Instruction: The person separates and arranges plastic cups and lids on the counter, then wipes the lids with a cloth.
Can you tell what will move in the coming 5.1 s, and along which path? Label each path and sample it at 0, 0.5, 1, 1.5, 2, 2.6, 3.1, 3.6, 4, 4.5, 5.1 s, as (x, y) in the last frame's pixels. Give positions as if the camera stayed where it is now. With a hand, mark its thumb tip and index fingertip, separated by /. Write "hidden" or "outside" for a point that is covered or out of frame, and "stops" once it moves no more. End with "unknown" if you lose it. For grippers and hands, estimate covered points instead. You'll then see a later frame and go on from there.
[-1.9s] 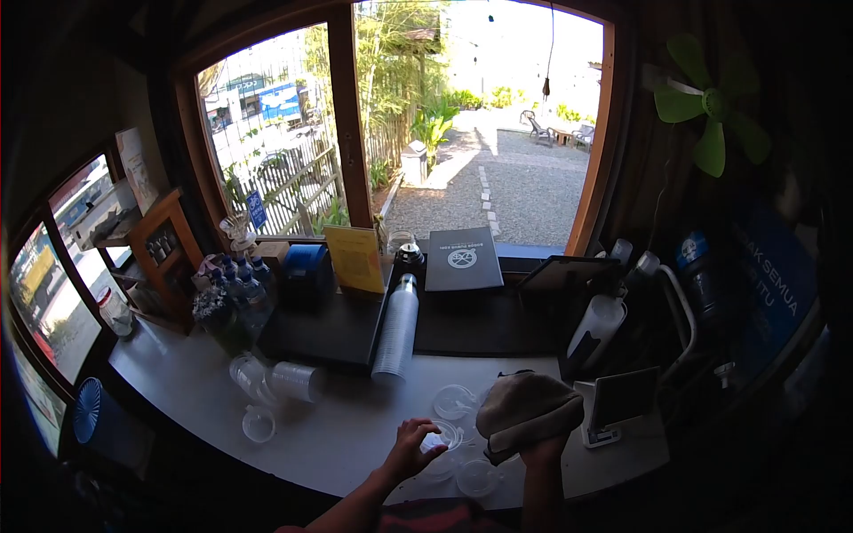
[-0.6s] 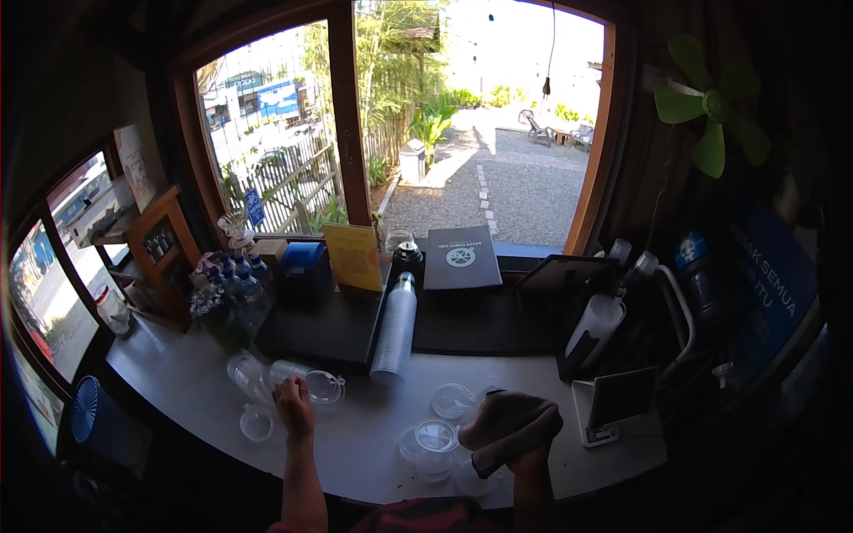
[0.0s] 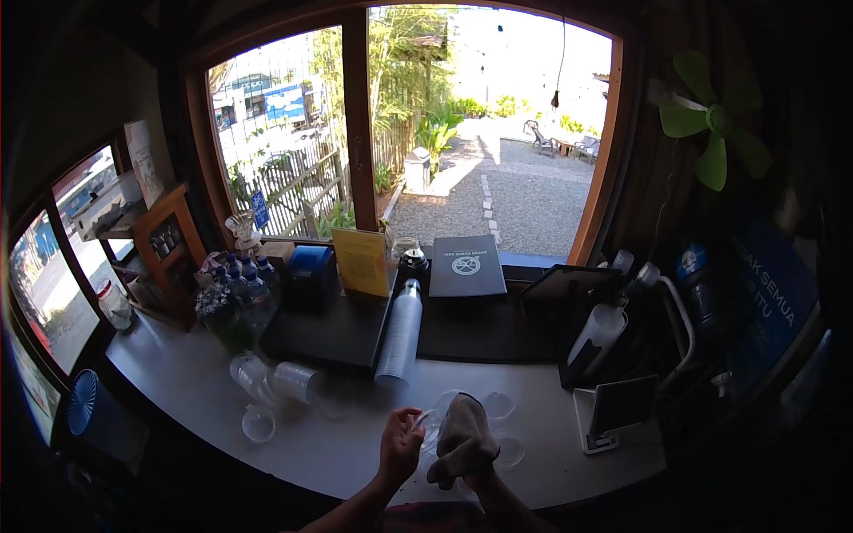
grey-brown cloth: (465, 438) (453, 438) (464, 444) (494, 439) (482, 451) (519, 434) (558, 421) (506, 429) (469, 434) (482, 417) (454, 456)
clear plastic lid: (425, 421) (431, 418) (437, 415) (459, 429) (469, 425) (453, 430) (461, 427) hidden hidden hidden hidden
clear plastic lid: (332, 402) (332, 402) (332, 402) (332, 402) (332, 402) (332, 402) (332, 402) (377, 396) (456, 414) (466, 423) (436, 427)
left hand: (420, 427)/(413, 411) (423, 422)/(443, 407) (419, 414)/(428, 399) (466, 460)/(459, 457) (469, 447)/(471, 450) (467, 435)/(460, 428) (358, 418)/(351, 401) (372, 411)/(367, 410) (460, 456)/(449, 443) (457, 455)/(450, 451) (414, 420)/(425, 410)
right hand: (448, 434)/(446, 418) (421, 469)/(432, 428) (438, 438)/(453, 421) (496, 443)/(500, 425) (464, 453)/(464, 443) (560, 426)/(541, 408) (568, 398)/(565, 392) (515, 410)/(517, 408) (434, 447)/(439, 436) (453, 423)/(467, 406) (430, 440)/(426, 432)

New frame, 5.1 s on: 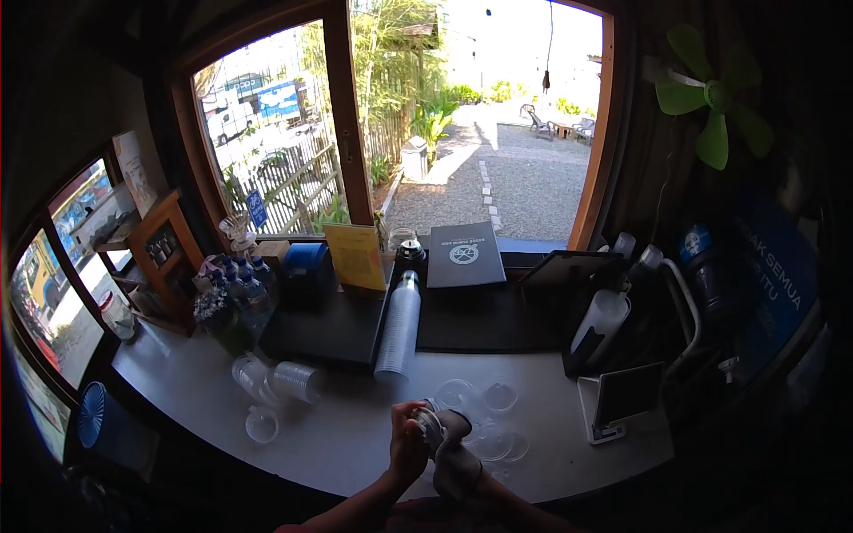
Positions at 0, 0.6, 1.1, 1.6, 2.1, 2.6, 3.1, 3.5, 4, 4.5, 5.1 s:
grey-brown cloth: (453, 453) (460, 453) (464, 459) (460, 455) (522, 427) (502, 434) (504, 439) (506, 442) (495, 443) (478, 426) (476, 430)
clear plastic lid: (429, 426) (437, 428) (436, 441) (429, 447) (426, 434) stops
clear plastic lid: (261, 425) (261, 425) (261, 425) (261, 425) (261, 425) (261, 425) (267, 419) (265, 417) (306, 402) (458, 434) (454, 436)
left hand: (410, 418)/(422, 407) (435, 426)/(426, 402) (441, 442)/(431, 418) (430, 436)/(426, 423) (408, 422)/(387, 404) (283, 434)/(269, 421) (282, 434)/(278, 427) (276, 429)/(272, 424) (317, 418)/(313, 420) (462, 466)/(453, 450) (444, 457)/(445, 449)
right hand: (428, 437)/(424, 429) (431, 454)/(438, 436) (440, 459)/(445, 435) (452, 455)/(455, 436) (505, 413)/(520, 409) (487, 435)/(496, 424) (486, 459)/(481, 447) (487, 454)/(489, 453) (466, 451)/(480, 449) (444, 439)/(446, 431) (437, 449)/(447, 431)

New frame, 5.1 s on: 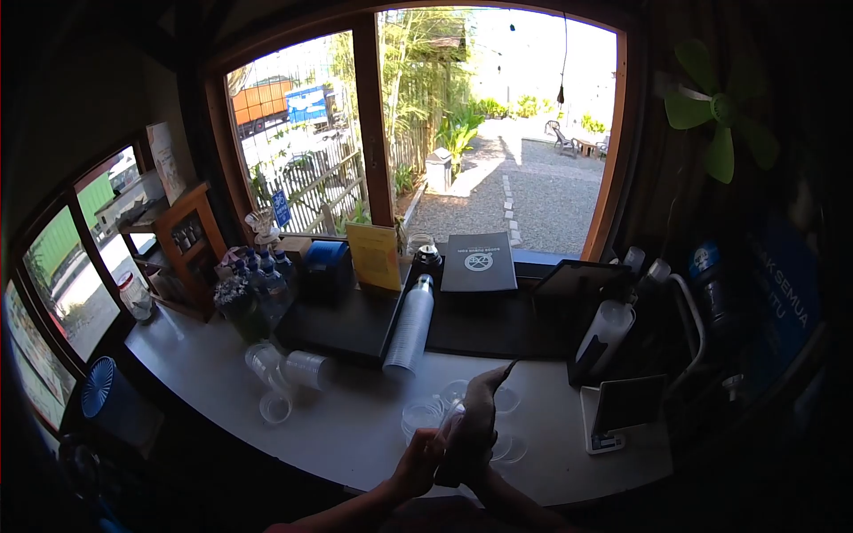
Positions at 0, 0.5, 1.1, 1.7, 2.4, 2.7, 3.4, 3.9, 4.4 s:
grey-brown cloth: (475, 426) (471, 428) (452, 457) (446, 462) (491, 425) (475, 428) (458, 440) (460, 444) (457, 435)
clear plastic lid: (450, 424) (437, 417) (421, 431) (423, 434) (409, 403) (448, 420) (425, 422) (423, 435) (429, 423)
left hand: (440, 446)/(441, 439) (411, 414)/(424, 412) (396, 418)/(407, 415) (413, 429)/(418, 416) (408, 414)/(408, 413) (456, 455)/(451, 440) (438, 439)/(436, 422) (434, 440)/(425, 426) (438, 433)/(426, 400)
right hand: (435, 443)/(447, 425) (429, 427)/(443, 402) (424, 451)/(422, 440) (419, 451)/(420, 433) (490, 429)/(480, 411) (440, 442)/(439, 433) (463, 431)/(455, 424) (460, 426)/(455, 427) (476, 425)/(455, 422)

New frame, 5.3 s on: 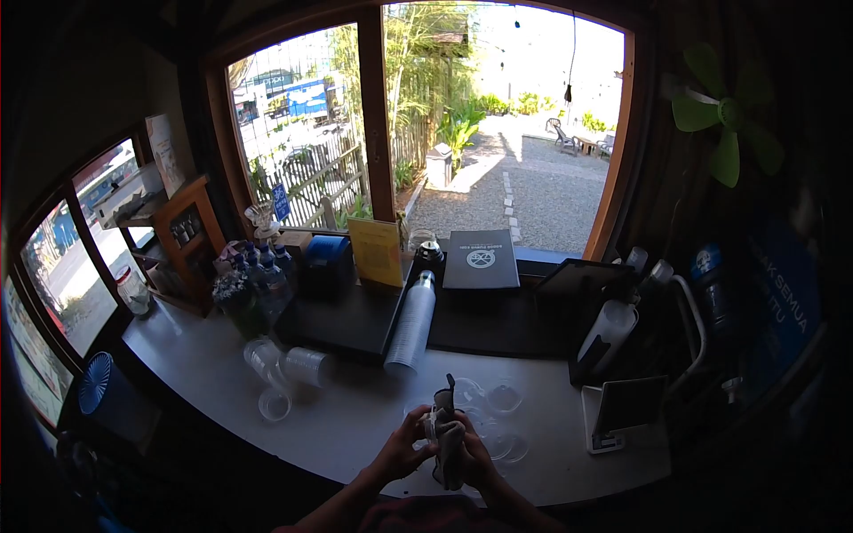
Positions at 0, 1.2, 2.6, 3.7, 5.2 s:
grey-brown cloth: (449, 440) (535, 415) (520, 419) (516, 422) (443, 440)
clear plastic lid: (275, 405) (275, 405) (270, 401) (273, 396) (417, 429)
left hand: (442, 447)/(428, 408) (440, 441)/(424, 406) (283, 416)/(279, 411) (280, 413)/(273, 409) (432, 451)/(422, 442)
right hand: (450, 434)/(434, 430) (561, 403)/(547, 391) (544, 414)/(535, 396) (552, 409)/(532, 397) (440, 439)/(437, 400)

